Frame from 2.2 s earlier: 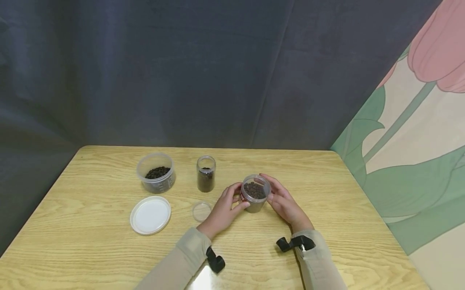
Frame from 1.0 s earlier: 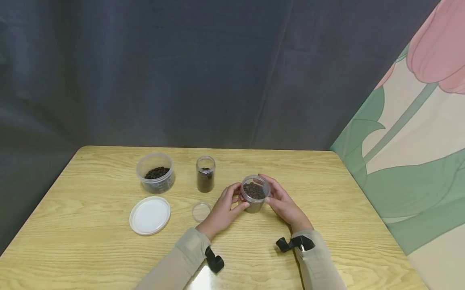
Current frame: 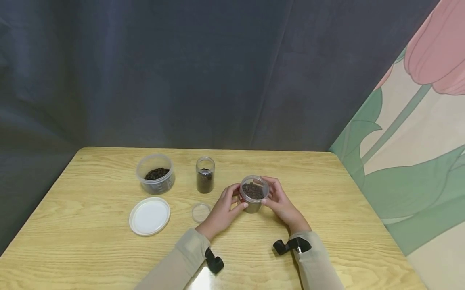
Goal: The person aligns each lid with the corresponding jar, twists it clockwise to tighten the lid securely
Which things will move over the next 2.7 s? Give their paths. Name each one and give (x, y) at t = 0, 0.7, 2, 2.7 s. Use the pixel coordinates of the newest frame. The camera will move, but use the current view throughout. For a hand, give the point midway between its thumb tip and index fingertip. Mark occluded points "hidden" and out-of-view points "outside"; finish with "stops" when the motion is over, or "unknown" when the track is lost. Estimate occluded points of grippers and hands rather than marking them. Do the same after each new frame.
short wide clear jar of coffee beans: (253, 198) (253, 196) (256, 182) (256, 181)
wide clear screw lid: (254, 188) (254, 188) (257, 174) (258, 172)
left hand: (250, 193) (249, 192) (252, 181) (251, 180)
right hand: (266, 188) (265, 190) (270, 179) (269, 178)

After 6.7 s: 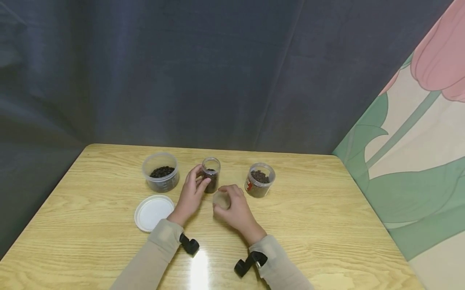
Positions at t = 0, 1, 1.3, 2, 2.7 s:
tall narrow clear jar of coffee beans: (211, 176) (211, 179) (212, 182) (214, 191) (214, 198)
small translucent screw lid: (222, 201) (230, 188) (232, 186) (235, 185) (222, 181)
left hand: (211, 171) (212, 174) (212, 176) (214, 185) (215, 191)
right hand: (222, 198) (233, 184) (235, 184) (239, 184) (229, 185)

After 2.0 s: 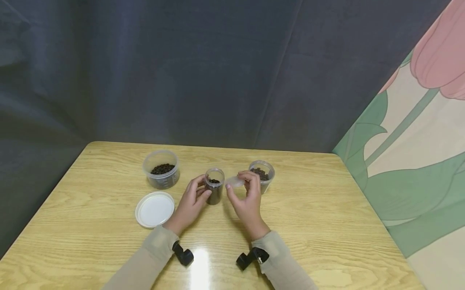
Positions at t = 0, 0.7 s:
small translucent screw lid: (235, 182) (221, 178)
right hand: (238, 182) (228, 182)

